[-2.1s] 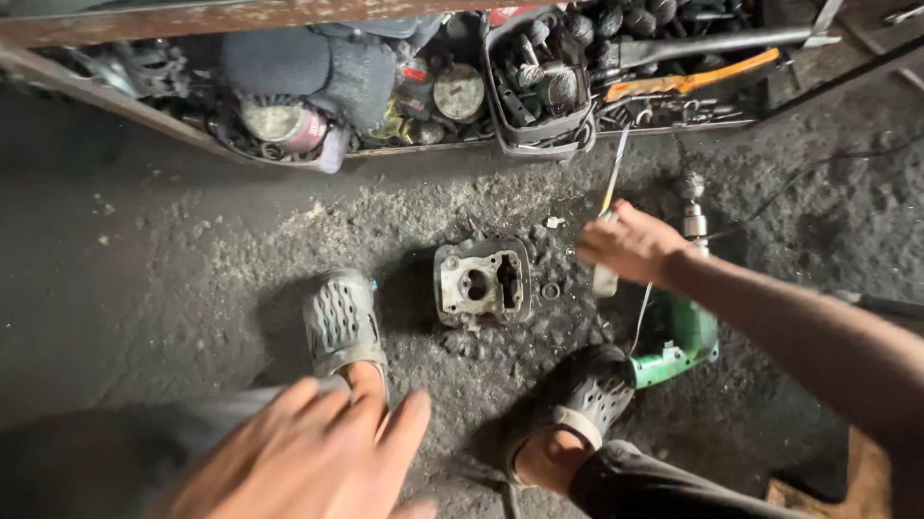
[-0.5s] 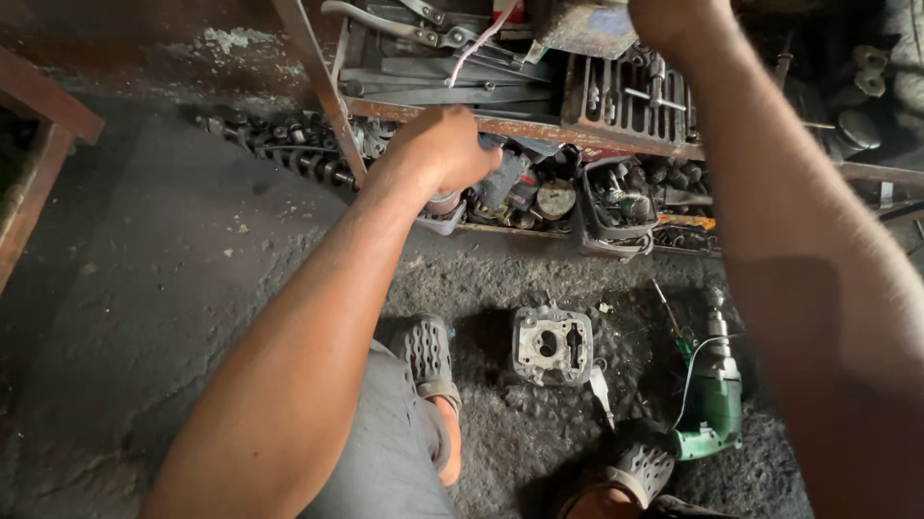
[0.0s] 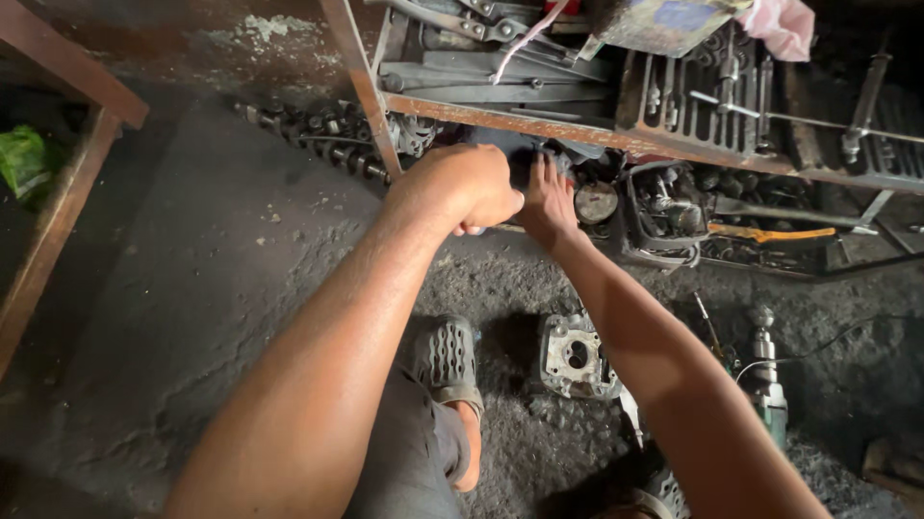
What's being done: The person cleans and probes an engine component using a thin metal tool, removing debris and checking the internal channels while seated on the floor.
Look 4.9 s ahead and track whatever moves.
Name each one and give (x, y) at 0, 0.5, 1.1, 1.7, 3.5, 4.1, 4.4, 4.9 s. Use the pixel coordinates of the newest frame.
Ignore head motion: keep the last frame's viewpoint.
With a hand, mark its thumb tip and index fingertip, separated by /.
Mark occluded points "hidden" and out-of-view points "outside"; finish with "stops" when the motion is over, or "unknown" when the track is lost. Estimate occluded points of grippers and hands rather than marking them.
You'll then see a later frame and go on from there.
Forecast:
dark grey rag: (523, 161) (551, 226) (626, 432) (626, 432) (626, 432) (626, 432) (626, 432) (622, 424)
left hand: (497, 201)/(471, 224) (523, 205)/(480, 220) (564, 222)/(516, 228) (557, 227)/(500, 233) (556, 211)/(519, 204) (565, 211)/(504, 218) (557, 216)/(499, 222) (566, 215)/(503, 224)
right hand: (510, 198)/(539, 149) (550, 268)/(583, 215) (571, 371)/(583, 364) (544, 326)/(551, 306) unknown

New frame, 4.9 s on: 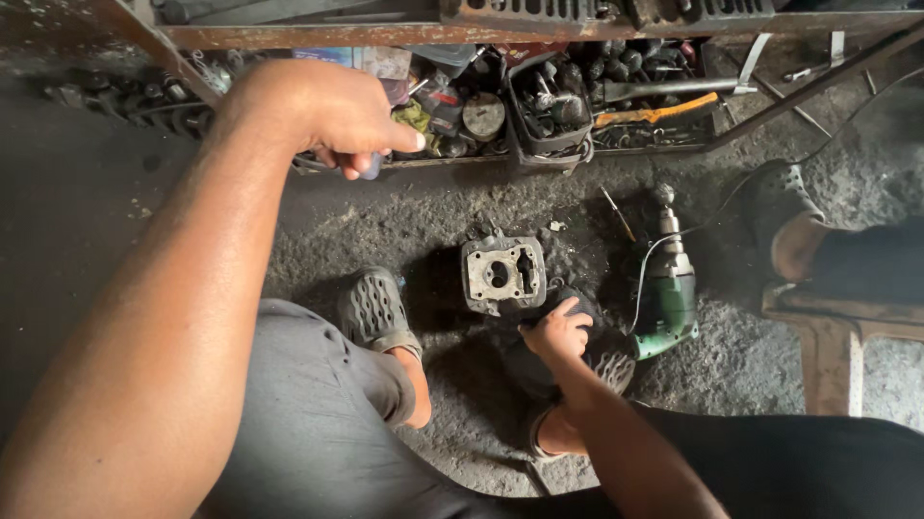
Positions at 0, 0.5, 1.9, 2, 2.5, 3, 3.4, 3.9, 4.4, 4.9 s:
dark grey rag: (549, 334) (553, 277) (548, 281) (536, 265) (574, 326) (521, 234) (503, 244) stops
left hand: (417, 146)/(359, 171) (459, 186)/(451, 165) (472, 285)/(467, 241) (469, 281)/(467, 240) (484, 295)/(467, 239) (484, 297)/(463, 241) (490, 300)/(464, 240) (495, 292)/(463, 234) (495, 284)/(466, 227) (488, 280)/(469, 257)
right hand: (526, 326)/(581, 298) (541, 303)/(531, 260) (522, 296)/(520, 275) (520, 280)/(520, 264) (541, 304)/(536, 295) (503, 251)/(504, 235) (496, 259)/(497, 249) (493, 261)/(488, 245) (492, 254)/(485, 241) (489, 250)/(483, 241)

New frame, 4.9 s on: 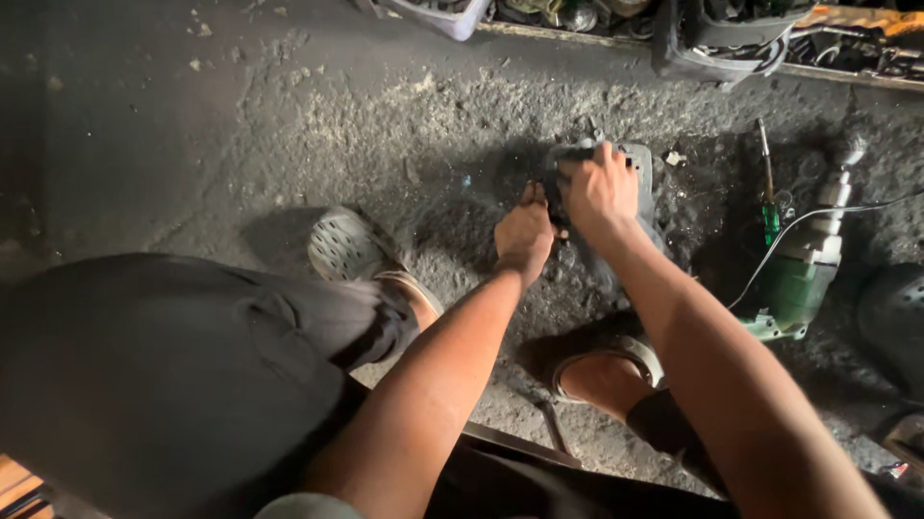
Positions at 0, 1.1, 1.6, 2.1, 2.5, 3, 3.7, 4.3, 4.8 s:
dark grey rag: (580, 195) (613, 200) (625, 225) (628, 219) (608, 156) outside stops
flat metal scraper blade with thin tang: hidden (638, 248) (638, 248) (638, 248) (638, 248) (638, 248) (632, 247) (681, 217) (618, 225)
left hand: (550, 220)/(536, 184) (556, 228)/(529, 185) (541, 223)/(534, 184) (558, 232)/(538, 230) (561, 225)/(539, 223) (556, 226)/(538, 228) (559, 227)/(538, 227) (554, 227)/(539, 227) (552, 232)/(533, 176)
right hand: (566, 187)/(562, 173) (596, 167)/(615, 164) (619, 179)/(632, 190) (621, 250)/(614, 227) (643, 81)/(650, 94) (590, 45)/(607, 10) (617, 271)/(628, 270) (651, 234)/(652, 229) (608, 238)/(604, 229)

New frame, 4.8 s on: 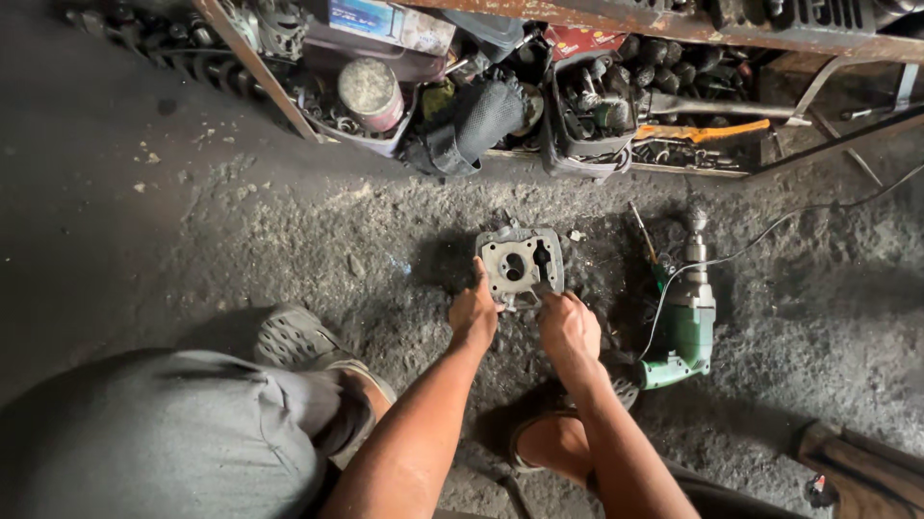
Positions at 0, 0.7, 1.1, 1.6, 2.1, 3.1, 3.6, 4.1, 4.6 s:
flat metal scraper blade with thin tang: (544, 294) (531, 265) (527, 264) (535, 268) (534, 268) (527, 248) (513, 270) stops
right hand: (545, 302)/(540, 294) (536, 286)/(532, 277) (534, 278)/(537, 287) (532, 275)/(534, 286) (528, 273)/(532, 281) (527, 265)/(530, 264) (509, 280)/(506, 271) stops

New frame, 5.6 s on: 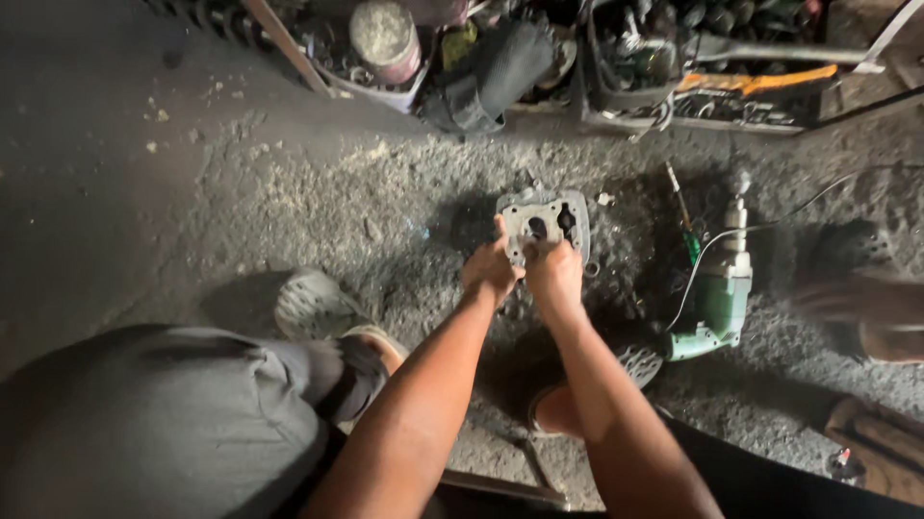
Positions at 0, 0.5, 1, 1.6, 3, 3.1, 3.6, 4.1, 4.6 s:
grey metal engine cylinder head: (543, 228) (543, 228) (543, 228) (556, 250) (470, 237) (473, 241) (491, 250) stops
flat metal scraper blade with thin tang: (537, 248) (535, 250) (546, 245) (620, 256) (518, 232) (506, 242) (545, 260) (531, 240) (530, 246)
left hand: (518, 270)/(496, 215) (513, 264)/(502, 218) (525, 269)/(492, 228) (535, 214)/(523, 218) (508, 198)/(481, 208) (509, 197)/(481, 209) (526, 198)/(493, 198) stops
right hand: (525, 242)/(530, 248) (525, 248)/(526, 252) (544, 244)/(547, 239) (597, 252)/(601, 252) (489, 247)/(494, 251) (490, 250)/(498, 247) (530, 290)/(524, 262) (513, 281)/(521, 280) (515, 279)/(520, 292)

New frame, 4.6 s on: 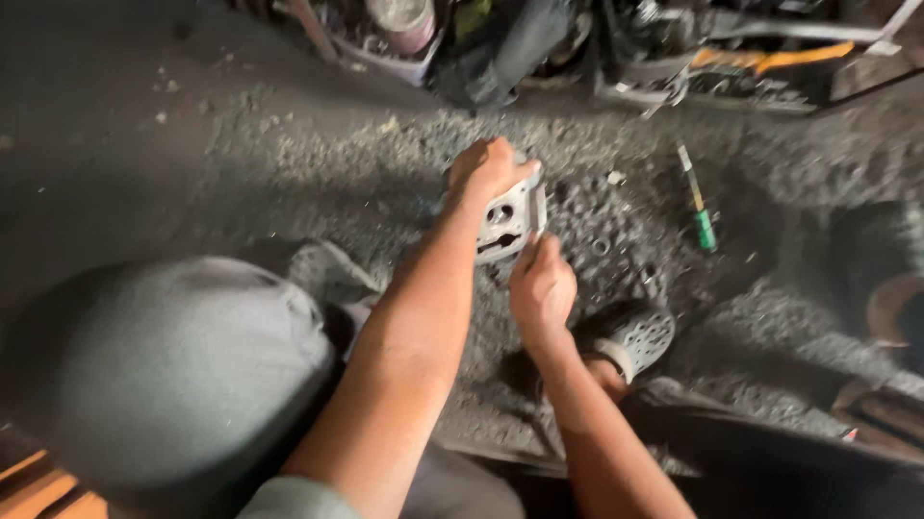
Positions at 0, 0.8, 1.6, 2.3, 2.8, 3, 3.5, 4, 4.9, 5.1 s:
grey metal engine cylinder head: (502, 215) (500, 214) (493, 214) (487, 205) stops
flat metal scraper blade with thin tang: (537, 212) (520, 224) (520, 214) (523, 206) (518, 199) (519, 206) (523, 201) (519, 206) stops
left hand: (534, 165)/(501, 161) (533, 171)/(499, 173) (530, 174)/(493, 175) (516, 166)/(492, 178) (515, 162)/(490, 167) (514, 161)/(488, 169) (512, 164)/(487, 174) (511, 168)/(486, 177) (509, 169)/(483, 178) (509, 171)/(484, 185)
right hand: (522, 244)/(527, 258) (519, 250)/(527, 246) (524, 203)/(523, 212) (506, 212)/(514, 215) (500, 209)/(510, 206) (495, 217)/(501, 214) (498, 213)/(499, 210) (495, 213)/(501, 216) stops

